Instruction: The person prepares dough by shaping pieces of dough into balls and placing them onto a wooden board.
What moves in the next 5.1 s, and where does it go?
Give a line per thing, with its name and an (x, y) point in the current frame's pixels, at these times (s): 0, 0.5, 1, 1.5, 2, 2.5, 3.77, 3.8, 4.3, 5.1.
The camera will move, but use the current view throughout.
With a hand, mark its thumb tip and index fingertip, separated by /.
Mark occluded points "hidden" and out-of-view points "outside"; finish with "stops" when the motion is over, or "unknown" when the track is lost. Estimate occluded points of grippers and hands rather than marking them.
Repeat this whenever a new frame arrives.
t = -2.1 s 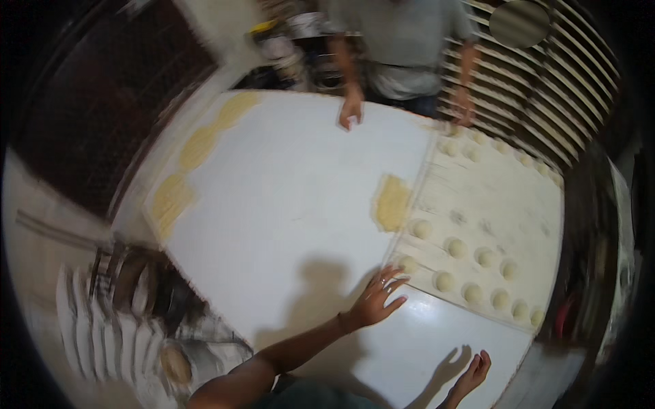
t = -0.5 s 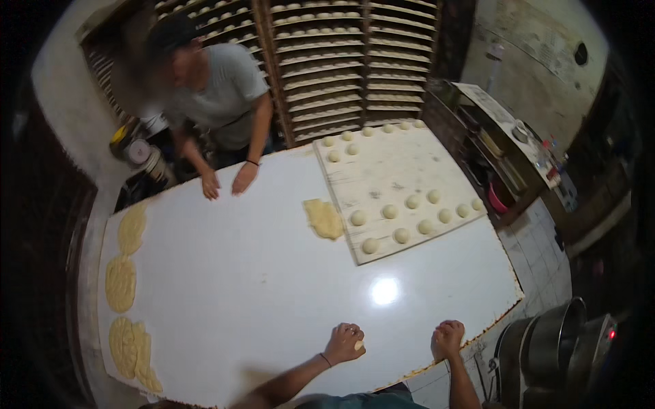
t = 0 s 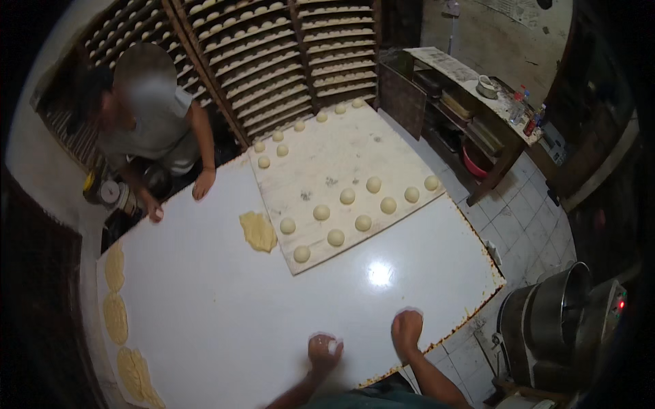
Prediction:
dough ball: (406, 325) (436, 312) (410, 319) (424, 337) (404, 329) (407, 341) (413, 162) stops
dough ball: (332, 347) (270, 333) (299, 332) (261, 352) (283, 337) (248, 344) (394, 172) stops
left hand: (332, 343)/(327, 342) (288, 319)/(287, 320) (299, 330)/(297, 330) (269, 343)/(269, 345) (284, 339)/(280, 337) (255, 335)/(256, 336) (402, 181)/(394, 165) (401, 183)/(394, 167) (336, 327)/(327, 320) (158, 374)/(157, 384)
right hand: (406, 317)/(409, 316) (432, 305)/(434, 304) (405, 316)/(406, 317) (415, 326)/(417, 328) (399, 325)/(398, 327) (405, 331)/(405, 332) (456, 184)/(460, 174) (461, 192)/(464, 182) (437, 203)/(431, 201) (263, 289)/(270, 284)

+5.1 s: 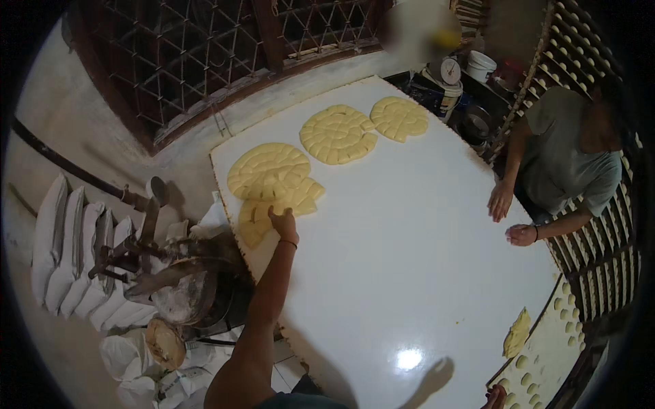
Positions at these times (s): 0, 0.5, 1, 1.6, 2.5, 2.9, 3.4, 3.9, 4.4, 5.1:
dough ball: hidden hidden (427, 408) outside outside outside outside outside outside (547, 350)
dough ball: (279, 209) (309, 269) (404, 397) (418, 405) (420, 404) (411, 391) (432, 365) (401, 388) (426, 362) (417, 359)
left hand: (288, 209)/(270, 206) (319, 278)/(314, 269) outside/(425, 403) (430, 392)/(435, 388) (423, 402)/(424, 400) (418, 390)/(416, 390) (432, 370)/(431, 370) (410, 385)/(409, 383) (428, 367)/(425, 365) (418, 359)/(418, 357)
right hand: (496, 390)/(495, 386) (442, 396)/(441, 392) outside outside outside outside outside outside outside (543, 354)/(552, 347)

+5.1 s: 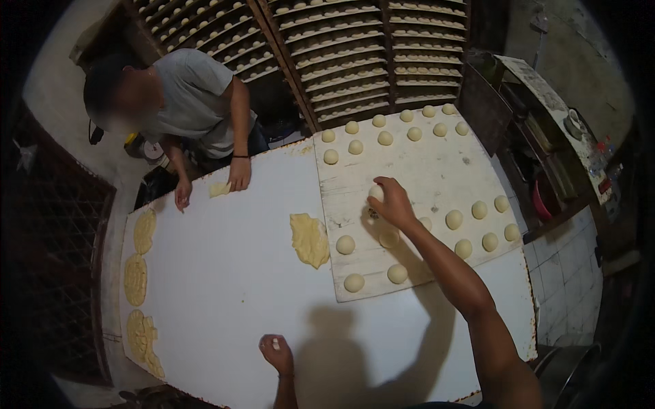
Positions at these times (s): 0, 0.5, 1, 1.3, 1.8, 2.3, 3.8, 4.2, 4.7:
dough ball: (275, 345) (319, 224) (338, 199) stops
dough ball: hidden hidden hidden hidden hidden (314, 380) (427, 383) (434, 392) (433, 373)
dough ball: hidden hidden hidden hidden (170, 371) (299, 379) (315, 364) (292, 361) (291, 337)
left hand: (281, 343)/(278, 342) (327, 230)/(319, 218) (286, 316)/(268, 303) (206, 371)/(196, 372) (171, 364)/(173, 369) (291, 386)/(284, 381) (317, 355)/(316, 355) (299, 353)/(296, 352) (295, 336)/(293, 336)
right hand: (375, 203)/(378, 184) (431, 311)/(434, 300) (443, 309)/(442, 301) (311, 330)/(312, 319) (246, 359)/(246, 351) (329, 377)/(334, 364) (432, 373)/(433, 374) (435, 379)/(434, 380) (430, 368)/(430, 370)

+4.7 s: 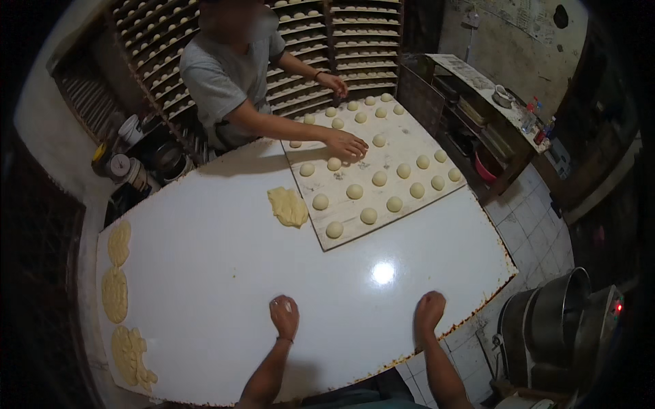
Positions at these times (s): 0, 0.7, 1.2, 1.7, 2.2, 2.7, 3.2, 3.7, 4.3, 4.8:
dough ball: (430, 306) (457, 257) (427, 127) (420, 128) stops
dough ball: (287, 307) (273, 317) (383, 147) (402, 132) stops
dough ball: hidden hidden hidden hidden hidden hidden hidden (426, 324) (438, 322) (437, 298)
dough ball: hidden hidden hidden hidden hidden (157, 370) (262, 353) (327, 342) (303, 333) (318, 309)
left hand: (290, 305)/(288, 305) (269, 319)/(260, 316) (383, 157)/(377, 147) (407, 212)/(400, 203) (245, 375)/(244, 367) (158, 366)/(158, 376) (255, 346)/(256, 343) (311, 324)/(304, 315) (318, 324)/(314, 326) (317, 305)/(317, 307)
right hand: (425, 303)/(426, 305) (458, 255)/(452, 253) (428, 136)/(432, 125) (481, 239)/(479, 238) (373, 206)/(370, 207) (306, 269)/(308, 266) (285, 354)/(287, 348) (440, 319)/(439, 318) (427, 316)/(429, 315) (430, 300)/(430, 301)

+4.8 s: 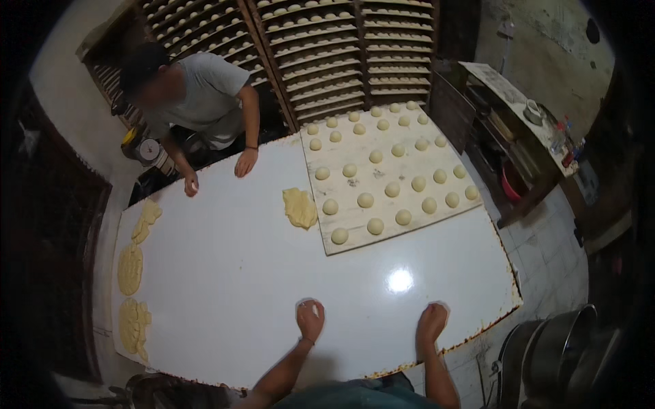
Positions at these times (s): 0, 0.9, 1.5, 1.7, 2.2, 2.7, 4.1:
dough ball: (434, 316) (449, 309) (441, 312) (426, 326) (439, 303) (412, 337) (399, 280)
dough ball: (313, 310) (275, 304) (271, 314) (294, 332) (281, 308) (334, 289) (334, 289)
left hand: (313, 305)/(312, 308) (286, 306)/(285, 306) (289, 312)/(288, 313) (296, 322)/(295, 322) (293, 306)/(287, 301) (327, 309)/(319, 296) (176, 362)/(177, 361)
right hand: (425, 317)/(426, 318) (438, 310)/(438, 310) (433, 304)/(431, 306) (423, 316)/(424, 317) (426, 303)/(427, 305) (408, 335)/(414, 327) (391, 286)/(395, 278)

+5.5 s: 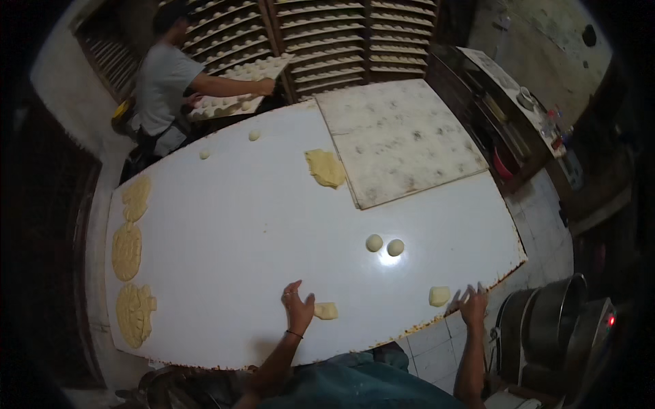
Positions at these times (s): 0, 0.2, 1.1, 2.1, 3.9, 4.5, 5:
dough ball: (395, 246) (395, 246) (395, 246) (395, 246) (394, 249) (456, 184) (446, 173)
dough ball: (374, 242) (374, 242) (374, 242) (374, 242) (374, 242) (384, 228) (406, 177)
dough ball: (439, 296) (433, 305) (447, 283) (443, 278) (399, 183) stops
dough ball: (324, 311) (317, 320) (317, 291) (295, 285) hidden (373, 190) (373, 190)
left hand: (320, 297)/(308, 285) (327, 317)/(323, 312) (316, 291)/(315, 291) (300, 286)/(295, 283) (376, 200)/(373, 183) (386, 236)/(382, 223) (416, 191)/(409, 171)
right hand: (460, 295)/(461, 290) (436, 302)/(439, 297) (443, 282)/(443, 282) (439, 277)/(439, 279) (398, 252)/(395, 230) (453, 186)/(457, 176) (470, 190)/(472, 178)

